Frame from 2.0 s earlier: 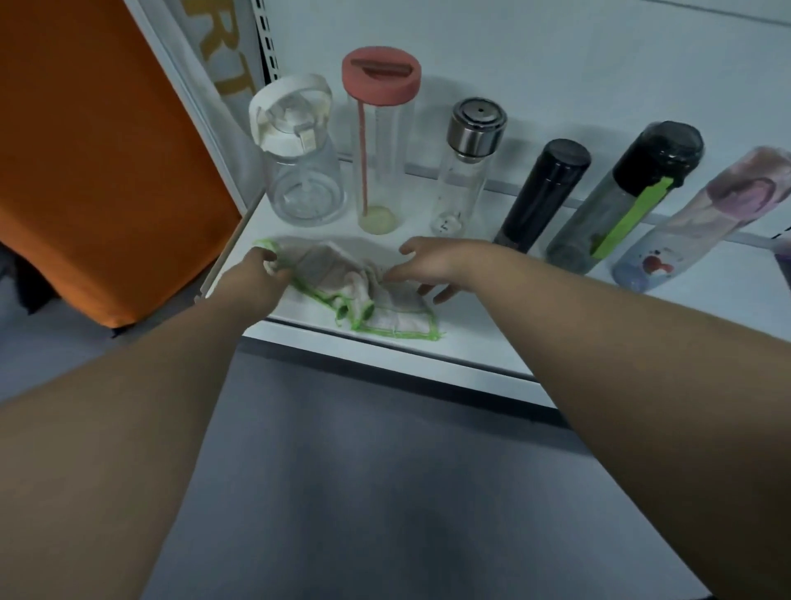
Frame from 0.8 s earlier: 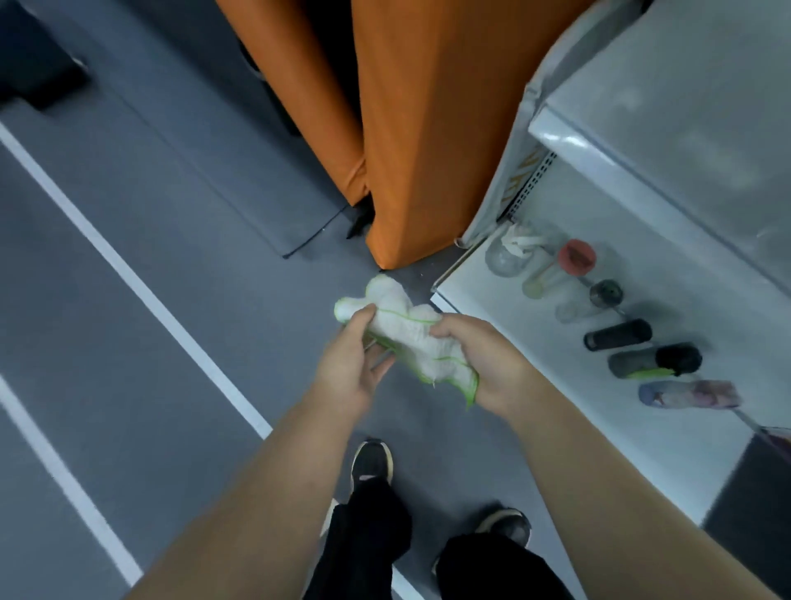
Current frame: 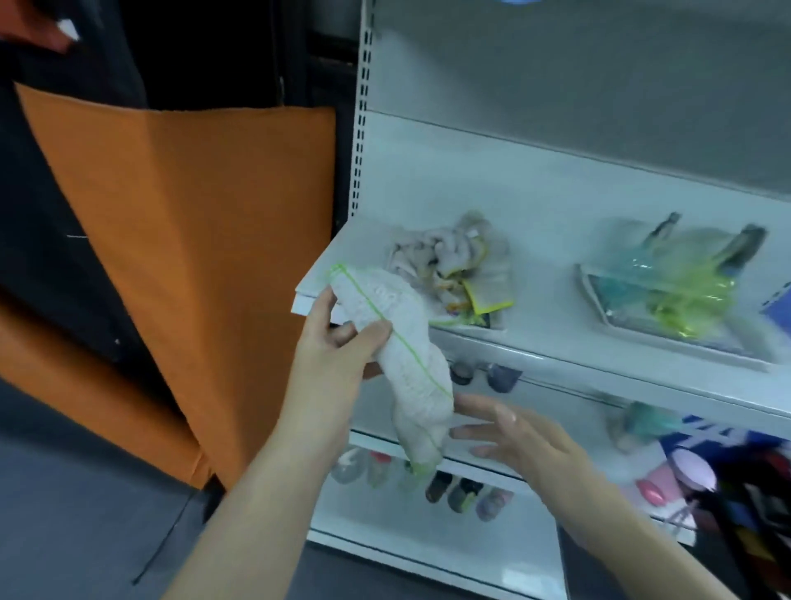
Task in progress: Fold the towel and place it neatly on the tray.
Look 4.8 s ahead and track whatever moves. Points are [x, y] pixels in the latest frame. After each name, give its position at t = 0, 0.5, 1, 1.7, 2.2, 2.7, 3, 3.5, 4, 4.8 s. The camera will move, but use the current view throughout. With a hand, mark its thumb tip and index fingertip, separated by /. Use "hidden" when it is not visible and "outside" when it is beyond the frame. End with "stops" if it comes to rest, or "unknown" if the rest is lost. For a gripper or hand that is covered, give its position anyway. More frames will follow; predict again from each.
white towel with green trim: [405, 353] [485, 266] [497, 270] [468, 254] [447, 232] [467, 225] [516, 235] [573, 212] [615, 288] [638, 321]
left hand: [386, 328]/[370, 277] [475, 236]/[432, 200] [473, 264]/[476, 239] [446, 228]/[437, 231] [435, 177]/[452, 164] [461, 185]/[487, 146] [472, 215]/[461, 224] [545, 148]/[528, 184] [582, 221]/[616, 187] [604, 244]/[634, 214]
right hand: [498, 402]/[449, 396] [657, 339]/[642, 320] [527, 284]/[517, 277] [493, 235]/[489, 233] [444, 204]/[449, 172] [489, 162]/[476, 154] [582, 149]/[579, 188] [631, 155]/[631, 189] [681, 222]/[707, 246] [653, 231]/[664, 277]

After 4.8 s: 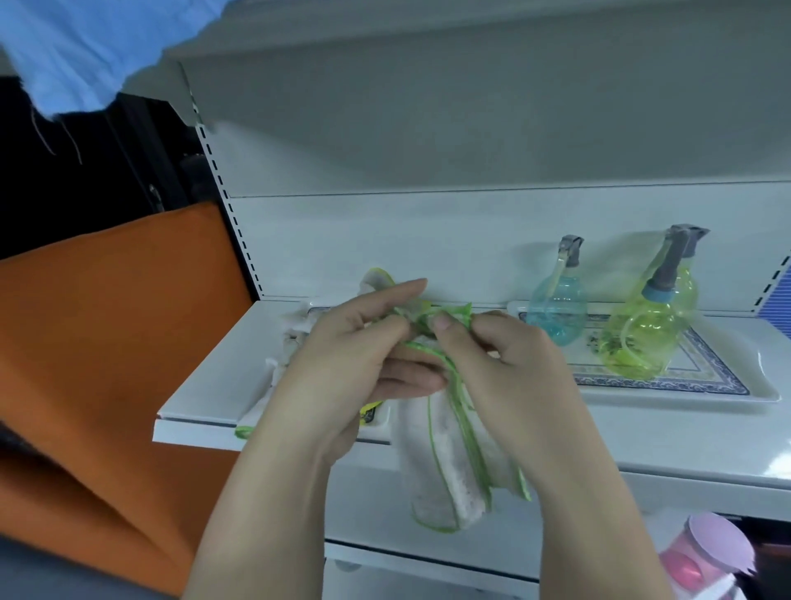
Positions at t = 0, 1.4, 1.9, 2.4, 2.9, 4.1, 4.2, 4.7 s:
white towel with green trim: [447, 439] [505, 418] [450, 395] [427, 420] [426, 389] [425, 359] [419, 352] [430, 347]
left hand: [404, 330]/[436, 283] [462, 378]/[423, 372] [425, 303]/[406, 258] [385, 267]/[356, 174] [403, 317]/[426, 318] [384, 278]/[403, 282] [377, 276]/[396, 280] [413, 326]/[406, 257]
right hand: [440, 311]/[471, 370] [520, 293]/[507, 322] [523, 294]/[507, 313] [477, 293]/[463, 335] [494, 296]/[514, 298] [474, 293]/[486, 259] [466, 301]/[488, 247] [465, 305]/[490, 258]

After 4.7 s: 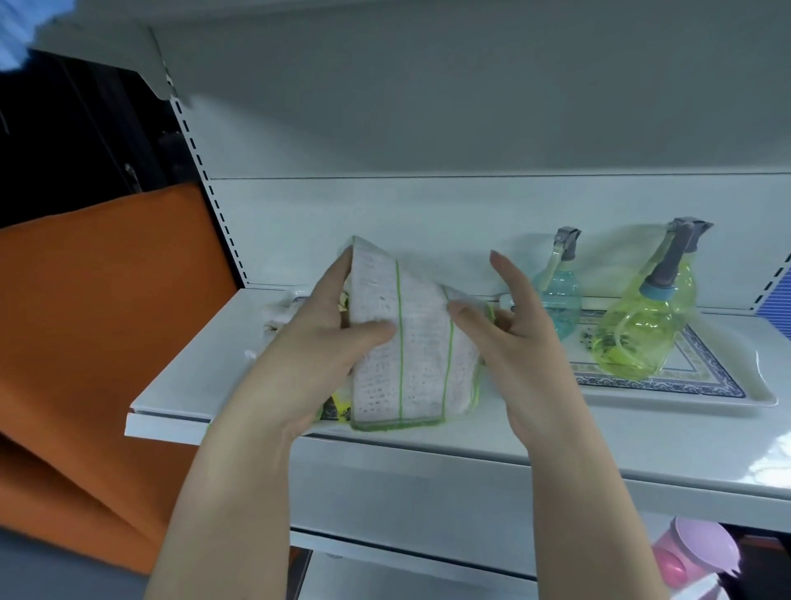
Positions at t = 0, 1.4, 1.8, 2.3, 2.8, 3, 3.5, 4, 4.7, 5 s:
white towel with green trim: [410, 346] [438, 378] stops
white towel with pale yellow trim: [295, 321] [295, 321] [295, 321] [306, 326] [307, 289] [288, 282] [240, 279] [195, 337] [165, 350] [198, 366]
stained towel with bright yellow trim: [377, 289] [377, 289] [369, 328] [361, 370] stops
left hand: [393, 324]/[386, 248] [410, 337]/[402, 308] [327, 334]/[333, 318] [266, 340]/[282, 308] [290, 274]/[297, 245] [257, 234]/[275, 224] [185, 188]/[189, 208] [134, 263]/[145, 214] [103, 273]/[99, 195] [130, 276]/[139, 206]
right hand: [450, 302]/[478, 251] [495, 343]/[511, 315] [397, 338]/[393, 315] [301, 361]/[308, 342] [304, 248]/[304, 246] [284, 212]/[282, 214] [278, 229]/[297, 261] [149, 254]/[156, 277] [90, 356]/[72, 314] [174, 354]/[144, 304]

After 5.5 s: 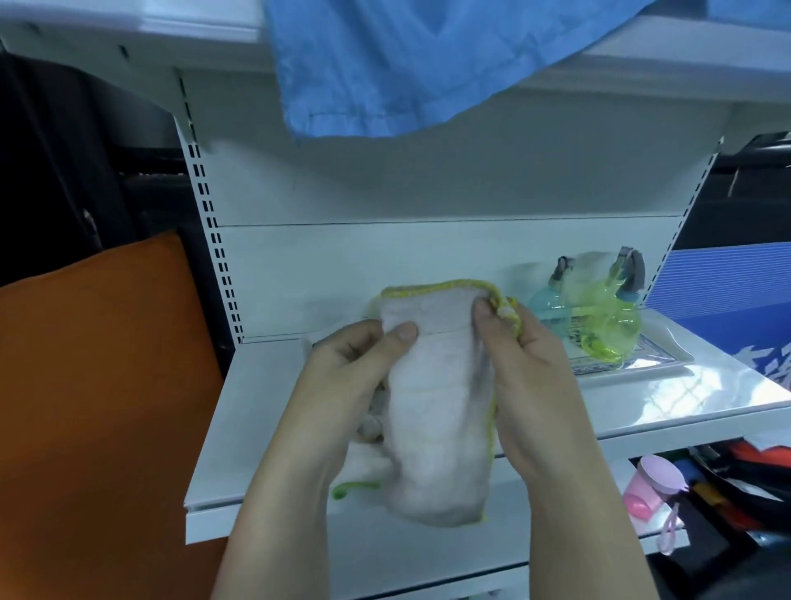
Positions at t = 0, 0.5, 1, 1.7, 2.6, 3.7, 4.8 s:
white towel with pale yellow trim: [439, 402] [479, 329] [546, 355] [577, 384] [540, 378] stops
stained towel with bright yellow trim: [432, 398] [432, 398] [432, 398] [432, 398] [432, 398] [413, 355] [363, 364]
left hand: [419, 317]/[401, 355] [448, 245]/[453, 265] [531, 315]/[494, 282] [561, 309]/[558, 279] [523, 368]/[512, 350] [390, 397]/[378, 394] [336, 309]/[349, 320]
right hand: [476, 301]/[460, 330] [517, 253]/[477, 294] [541, 280]/[556, 239] [589, 360]/[555, 348] [556, 337]/[538, 326] [422, 381]/[416, 348] [355, 317]/[391, 259]

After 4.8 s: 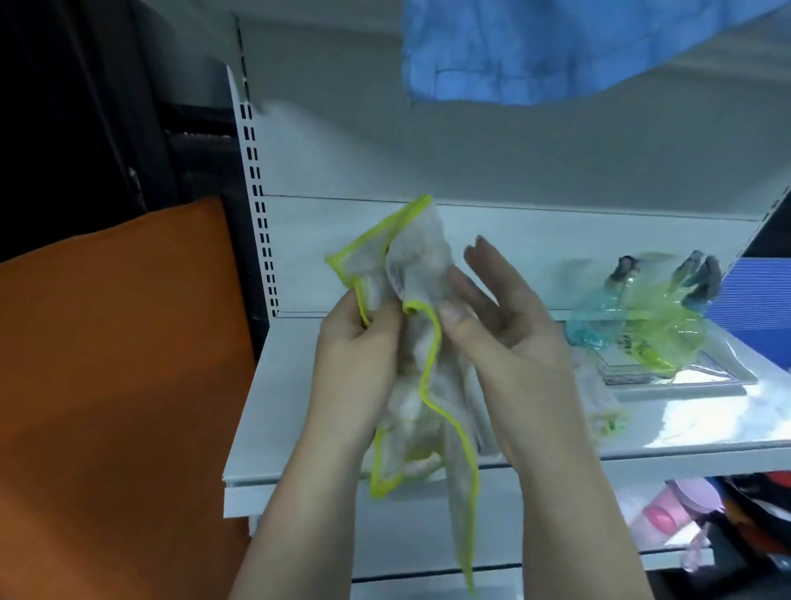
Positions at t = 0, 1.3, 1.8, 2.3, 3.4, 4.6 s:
stained towel with bright yellow trim: [420, 359] [671, 374] outside [751, 440] [548, 456] [581, 371]
left hand: [399, 299]/[414, 312] [579, 281]/[580, 289] [696, 287]/[705, 351] [654, 311]/[657, 315] [536, 395]/[540, 335] [575, 357]/[521, 299]
right hand: [431, 312]/[470, 250] [664, 281]/[701, 338] [736, 269]/[776, 330] [718, 261]/[692, 313] [587, 360]/[607, 352] [609, 324]/[620, 299]

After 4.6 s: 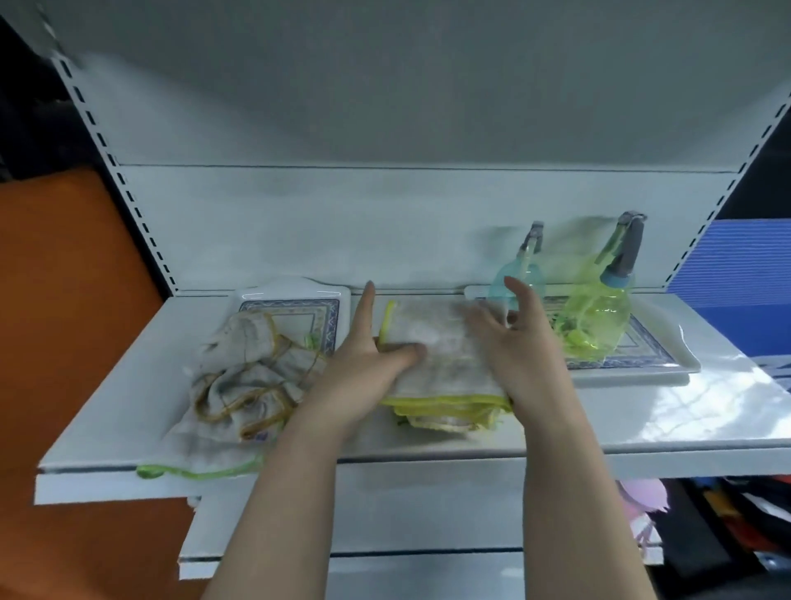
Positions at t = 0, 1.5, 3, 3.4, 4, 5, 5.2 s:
stained towel with bright yellow trim: [442, 356] [432, 378] stops
white towel with orange trim: [251, 377] [232, 358] [319, 394] [346, 350] [370, 351] [211, 337] [260, 361]
left hand: [425, 341]/[376, 274] [174, 323]/[186, 306] [289, 274]/[294, 281] [239, 220]/[267, 265] [352, 228]/[332, 305] [152, 172]/[212, 201] [189, 236]/[229, 230]
right hand: [473, 302]/[503, 272] [247, 360]/[240, 342] [344, 292]/[345, 304] [415, 272]/[432, 299] [370, 242]/[355, 212] [243, 287]/[228, 296] [295, 266]/[275, 278]

